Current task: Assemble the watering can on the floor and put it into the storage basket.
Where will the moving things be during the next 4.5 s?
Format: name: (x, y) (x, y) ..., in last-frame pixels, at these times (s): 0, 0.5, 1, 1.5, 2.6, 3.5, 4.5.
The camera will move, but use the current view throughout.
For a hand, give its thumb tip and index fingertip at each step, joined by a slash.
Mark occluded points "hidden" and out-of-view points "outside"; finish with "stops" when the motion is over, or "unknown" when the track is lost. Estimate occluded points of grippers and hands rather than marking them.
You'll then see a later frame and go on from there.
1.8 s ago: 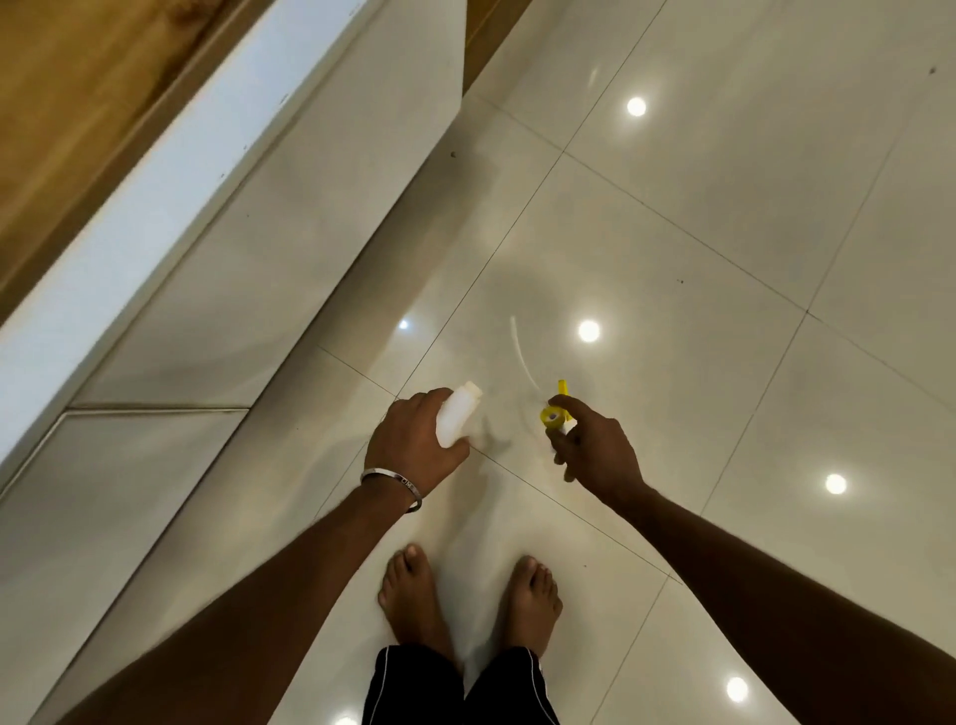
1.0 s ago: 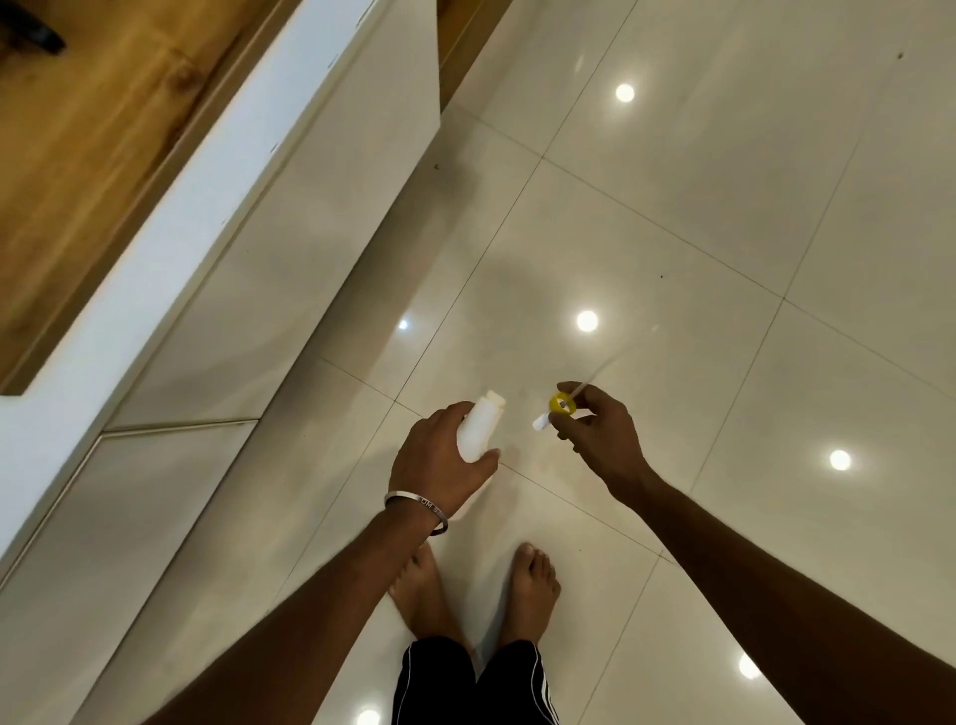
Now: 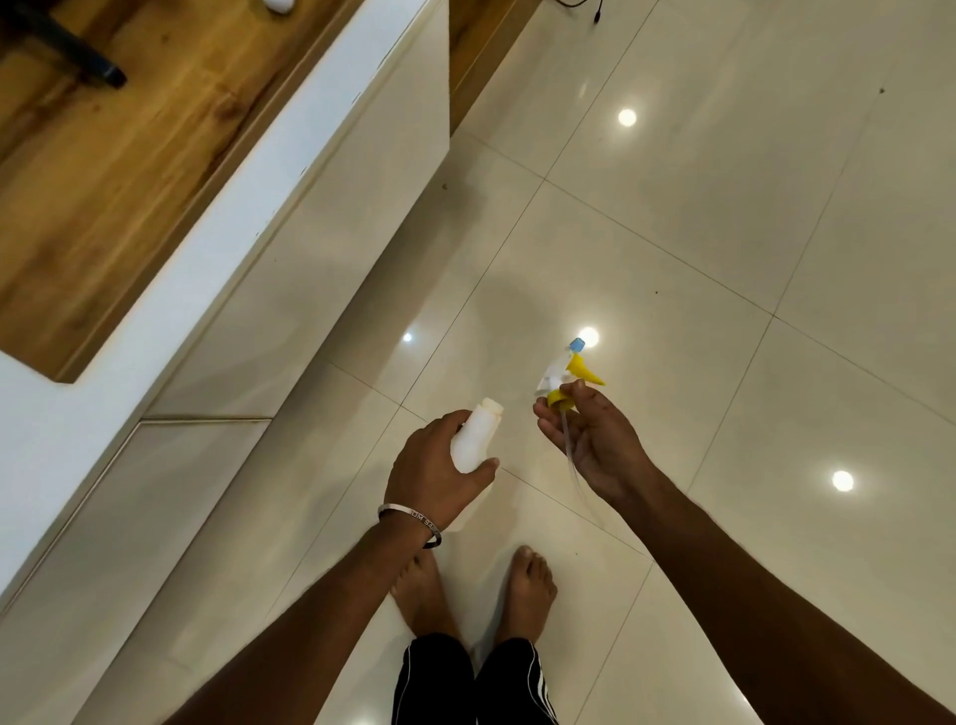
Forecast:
translucent white spray bottle body: (465, 451) (481, 474) (494, 467) (497, 454) (526, 435) (530, 400) (532, 357)
white and yellow spray head with blue nozzle: (565, 372) (639, 301) (639, 270) (613, 291) (588, 326) (592, 317) (646, 279)
left hand: (500, 461)/(470, 415) (516, 485)/(489, 438) (538, 478)/(507, 429) (539, 461)/(509, 415) (556, 419)/(537, 383) (569, 411)/(529, 345) (497, 350)/(506, 355)
right hand: (574, 381)/(556, 386) (603, 326)/(617, 319) (591, 296)/(603, 279) (569, 325)/(576, 307) (559, 352)/(543, 333) (557, 347)/(553, 339) (597, 299)/(588, 293)

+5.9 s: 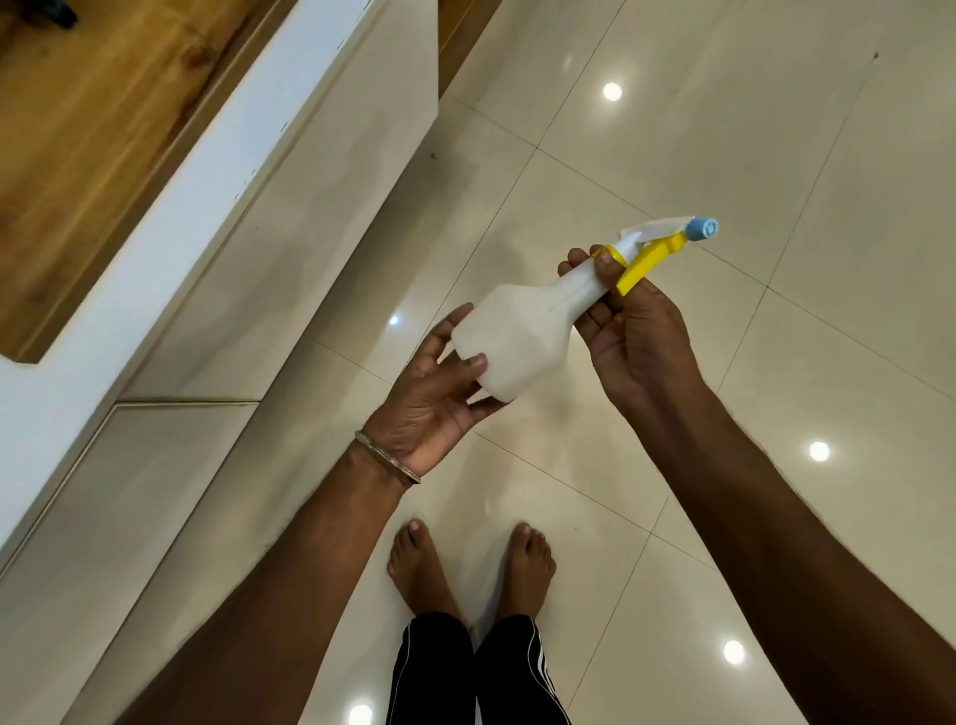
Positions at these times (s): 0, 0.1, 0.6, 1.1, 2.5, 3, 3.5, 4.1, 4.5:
translucent white spray bottle body: (523, 335) (516, 331) (518, 336) (525, 333) (377, 480) outside hidden hidden outside
white and yellow spray head with blue nozzle: (653, 242) (643, 246) (651, 235) (654, 225) (378, 320) hidden hidden hidden outside
left hand: (489, 358)/(483, 314) (461, 328)/(481, 315) (480, 356)/(495, 334) (477, 342)/(509, 342) (412, 584)/(309, 459) outside unknown
right hand: (597, 263)/(588, 255) (590, 267)/(581, 258) (586, 259)/(579, 248) (591, 249)/(580, 236) (354, 583)/(399, 419) unknown

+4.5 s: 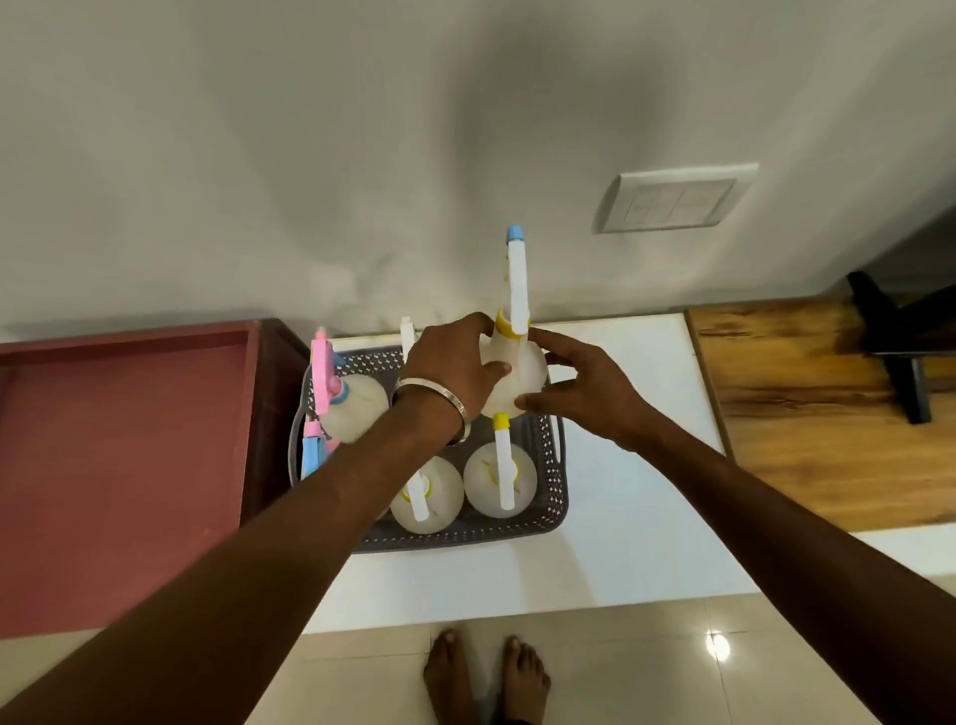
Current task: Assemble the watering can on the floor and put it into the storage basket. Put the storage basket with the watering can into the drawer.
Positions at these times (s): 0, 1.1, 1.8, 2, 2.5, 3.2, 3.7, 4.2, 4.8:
translucent white spray bottle body: (511, 374) (514, 394) (498, 397) stops
white and yellow spray head with blue nozzle: (517, 284) (509, 352) stops
white cabinet drawer: (419, 473) (419, 473) (419, 473) (419, 473) (419, 473) (419, 473) (505, 436) (514, 471) (526, 570)
left hand: (510, 362)/(491, 331) (492, 389)/(491, 366) (432, 382)/(435, 375) (414, 478)/(404, 456) outside (386, 661)/(414, 647) (391, 599)/(422, 569) (393, 625)/(432, 588) outside/(440, 706)
right hand: (520, 404)/(523, 334) (516, 427)/(514, 373) (599, 403)/(582, 367) (596, 482)/(581, 444) outside/(564, 716) (558, 650)/(552, 638) (559, 583)/(528, 560) (564, 608)/(526, 578) (578, 722)/(540, 692)

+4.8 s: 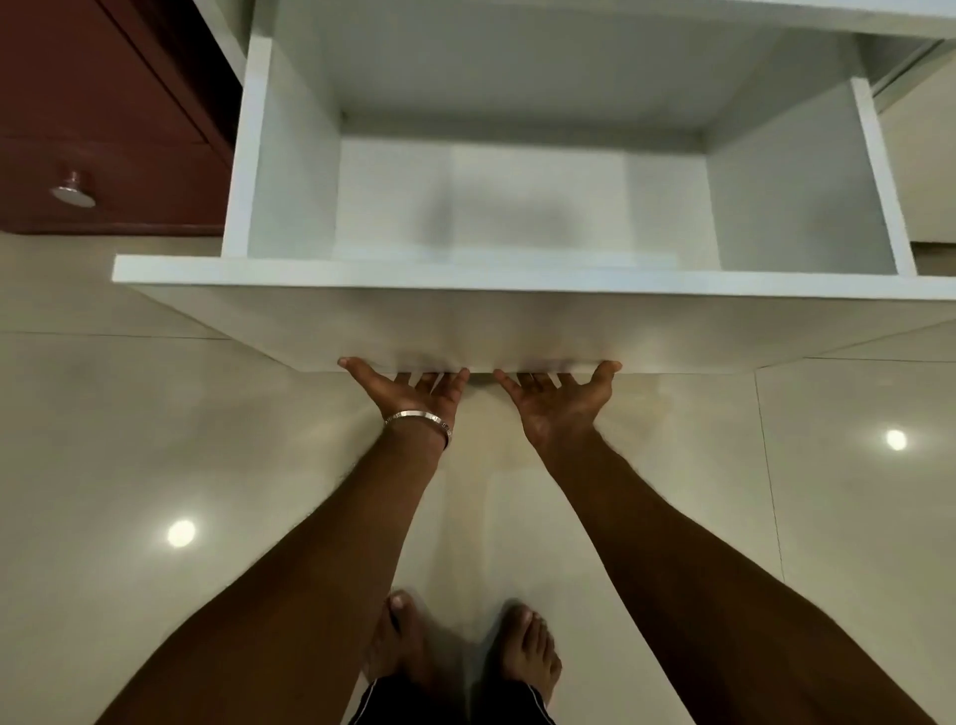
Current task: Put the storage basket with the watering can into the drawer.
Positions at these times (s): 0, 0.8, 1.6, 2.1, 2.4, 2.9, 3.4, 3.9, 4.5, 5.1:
translucent white spray bottle body: outside outside outside outside outside outside outside outside outside (765, 48)
gray perforated storage basket: outside outside outside outside outside outside outside outside (595, 172) (582, 199)
white cabinet drawer: (538, 247) (568, 267) stops
left hand: (348, 349)/(415, 352) (335, 367)/(423, 393) unknown
right hand: (608, 353)/(551, 350) (684, 371)/(601, 387) unknown

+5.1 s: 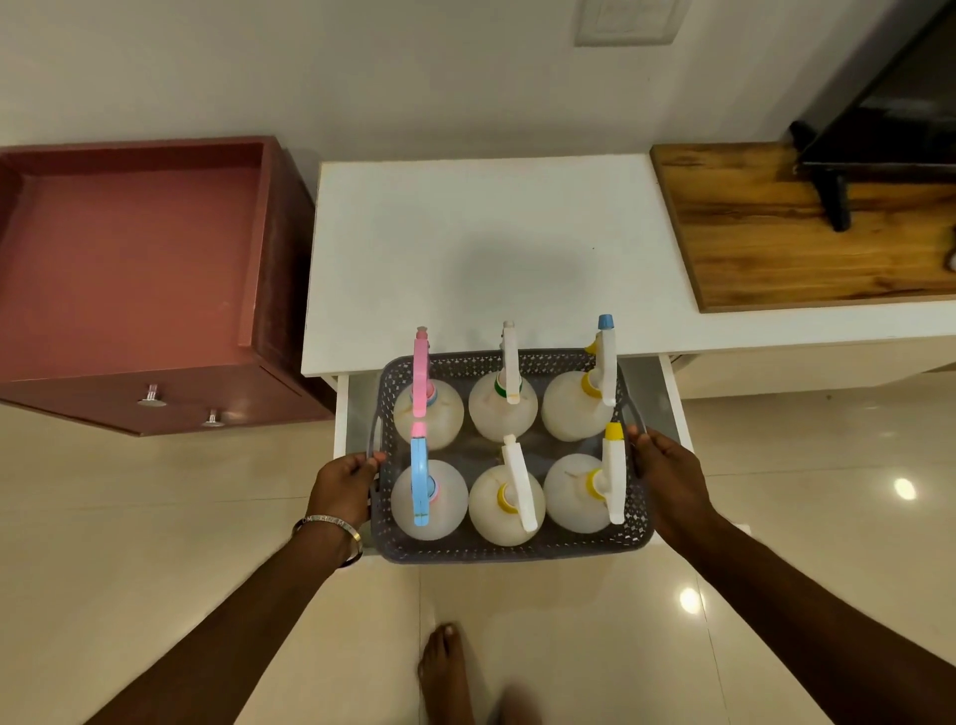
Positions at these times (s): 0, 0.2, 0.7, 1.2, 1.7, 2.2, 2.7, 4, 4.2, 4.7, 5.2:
translucent white spray bottle body: (577, 405) (575, 402) (569, 418) (563, 424) (555, 423) (548, 430) (540, 433) stops
white and yellow spray head with blue nozzle: (606, 360) (602, 358) (596, 380) (590, 393) (576, 398) (568, 406) (559, 411) stops
gray perforated storage basket: (509, 456) (509, 454) (505, 468) (505, 468) (502, 463) (498, 468) (492, 470) stops
left hand: (378, 455)/(389, 464) (379, 457)/(389, 463) (381, 474)/(392, 476) (392, 472)/(400, 477) (402, 468)/(409, 471) (404, 473)/(410, 476) (403, 475)/(407, 478) (394, 463)/(385, 454) (388, 482)/(397, 476) (391, 625)/(429, 623) (394, 645)/(432, 641)
right hand: (638, 431)/(618, 438) (635, 428)/(616, 433) (629, 442)/(609, 449) (614, 450)/(596, 454) (601, 445)/(585, 448) (589, 450)/(577, 451) (579, 451)/(568, 451) (577, 459)/(567, 463) (570, 486)/(568, 498) (590, 616)/(571, 600) (587, 627)/(558, 624)

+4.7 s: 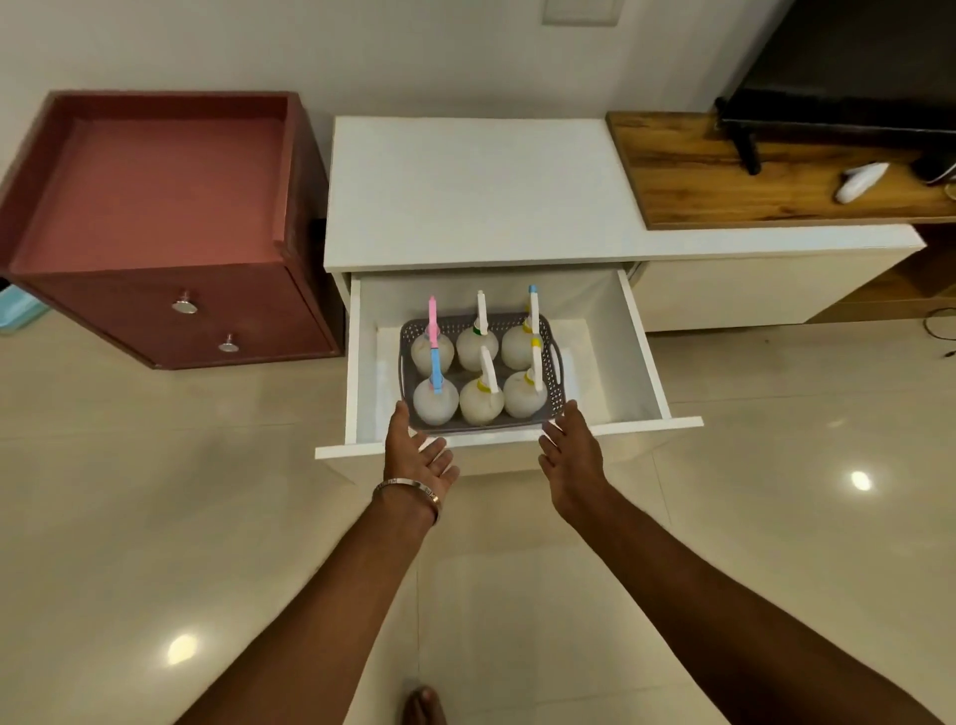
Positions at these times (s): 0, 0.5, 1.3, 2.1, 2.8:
translucent white spray bottle body: (520, 347) (520, 347) (513, 299) hidden hidden
white and yellow spray head with blue nozzle: (533, 311) (533, 311) (525, 275) hidden hidden
gray perforated storage basket: (480, 374) (480, 374) (475, 327) hidden hidden
white cabinet drawer: (502, 377) (503, 377) (497, 335) (485, 274) (481, 251)
left hand: (411, 400)/(437, 429) (412, 424)/(438, 458) (407, 325)/(435, 362) (402, 230)/(431, 269) (433, 192)/(433, 241)
right hand: (563, 402)/(549, 415) (561, 419)/(540, 449) (549, 326)/(527, 368) (532, 236)/(510, 280) (492, 225)/(495, 236)

